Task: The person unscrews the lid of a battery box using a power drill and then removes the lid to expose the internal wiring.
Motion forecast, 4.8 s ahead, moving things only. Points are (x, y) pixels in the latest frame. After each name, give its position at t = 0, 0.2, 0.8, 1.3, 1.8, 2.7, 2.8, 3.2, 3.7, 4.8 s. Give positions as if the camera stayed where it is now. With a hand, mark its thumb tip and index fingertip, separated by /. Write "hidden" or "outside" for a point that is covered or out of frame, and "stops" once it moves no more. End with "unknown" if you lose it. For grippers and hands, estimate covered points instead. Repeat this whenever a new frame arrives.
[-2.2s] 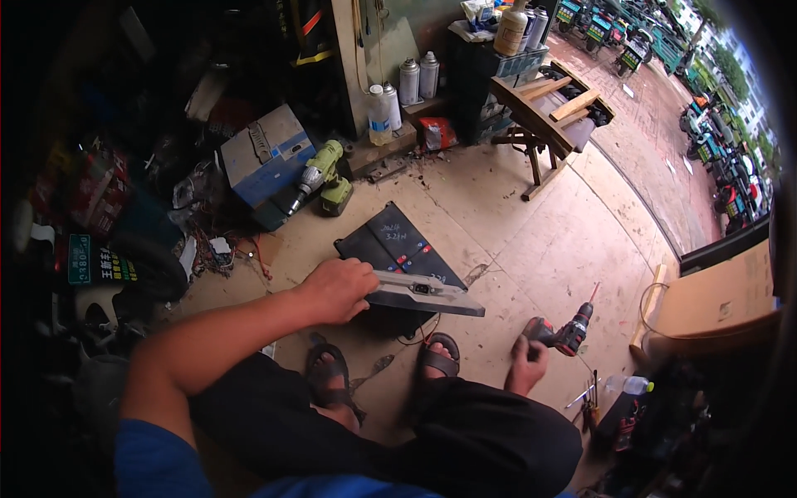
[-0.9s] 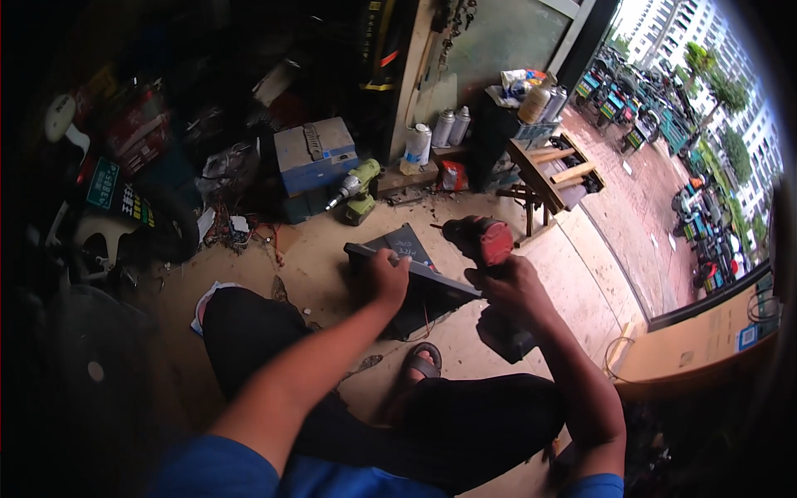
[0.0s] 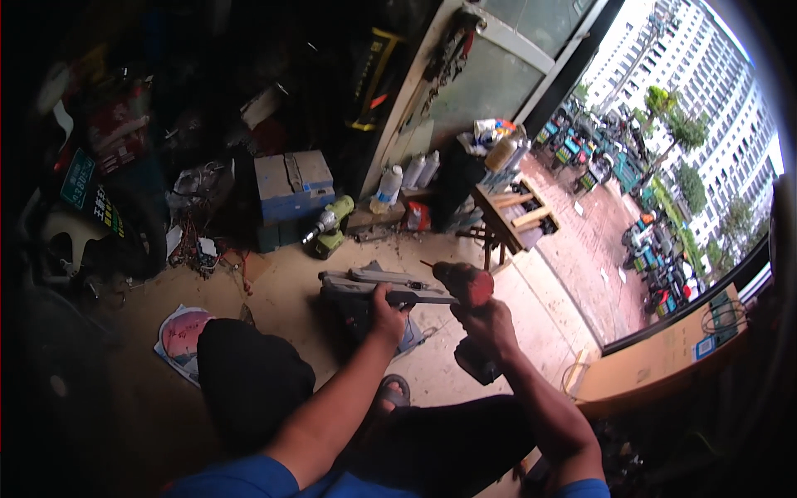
gray plastic battery box lid: (384, 285) (388, 250) (377, 226) (381, 225) (379, 226) (371, 222) (369, 221) (372, 224) stops
black and red cordless drill: (471, 303) (491, 294) (477, 299) (476, 299) (477, 300) (469, 301) stops
left hand: (388, 286)/(396, 282) (389, 259)/(397, 249) (380, 244)/(382, 230) stops
right hand: (460, 309)/(466, 309) (476, 303)/(482, 297) (458, 312)/(467, 290) (456, 310)/(466, 291) (454, 311)/(463, 292) (452, 309)/(459, 289) (451, 310)/(459, 286) (450, 308)/(450, 283) (449, 310)/(446, 290) (449, 310)/(452, 291)

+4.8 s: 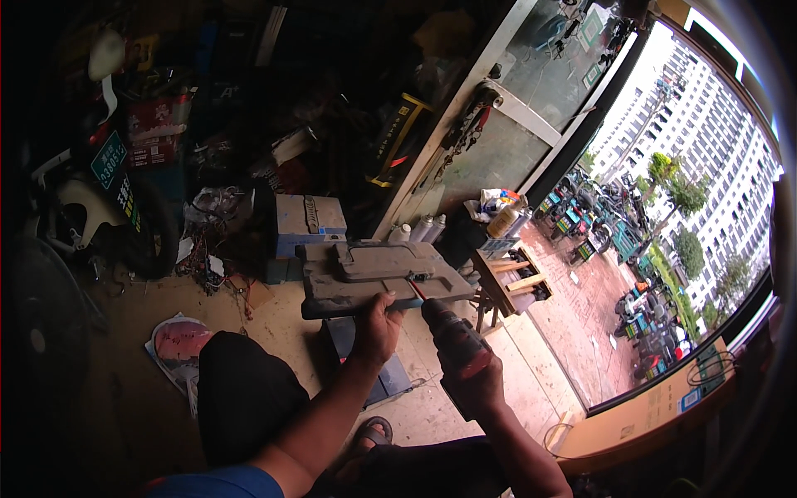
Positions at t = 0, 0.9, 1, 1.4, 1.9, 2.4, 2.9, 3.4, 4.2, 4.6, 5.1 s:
black and red cordless drill: (458, 347) (456, 348) (458, 348) (459, 348) (458, 350) (466, 348) (477, 346) (472, 349) (469, 350) (448, 363) (441, 366)
left hand: (387, 292)/(386, 276) (384, 295)/(384, 278) (386, 294)/(385, 277) (386, 296)/(387, 281) (383, 295)/(385, 284) (381, 296)/(383, 281) (372, 288)/(376, 263) (375, 293)/(380, 268) (351, 279)/(379, 265) (344, 277)/(364, 271) (358, 274)/(362, 284)
right hand: (439, 352)/(444, 335) (440, 348)/(444, 334) (441, 347)/(446, 334) (440, 348)/(449, 336) (438, 350)/(446, 335) (449, 345)/(449, 330) (460, 347)/(463, 329) (451, 354)/(461, 338) (447, 363)/(458, 342) (431, 375)/(437, 351) (432, 380)/(436, 357)

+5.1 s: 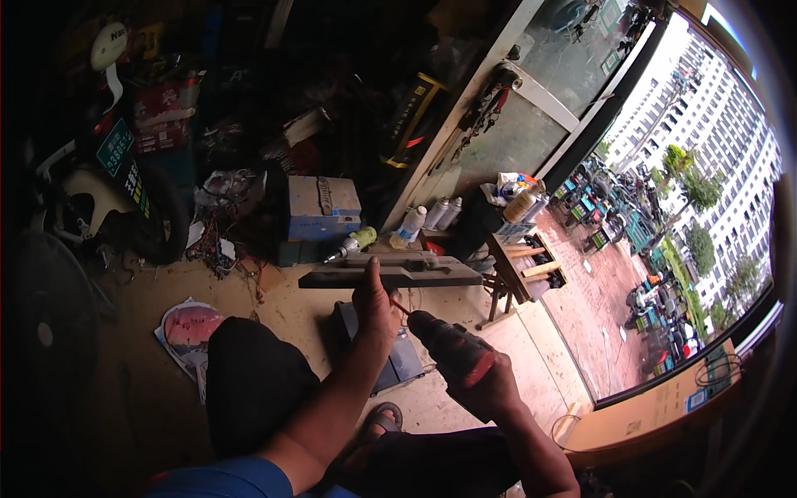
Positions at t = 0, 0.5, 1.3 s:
black and red cordless drill: (456, 354) (475, 347) (472, 341)
left hand: (372, 257)/(376, 268) (366, 263)/(382, 262) (391, 271)/(392, 261)
right hand: (446, 369)/(451, 344) (455, 362)/(463, 341) (459, 346)/(466, 327)

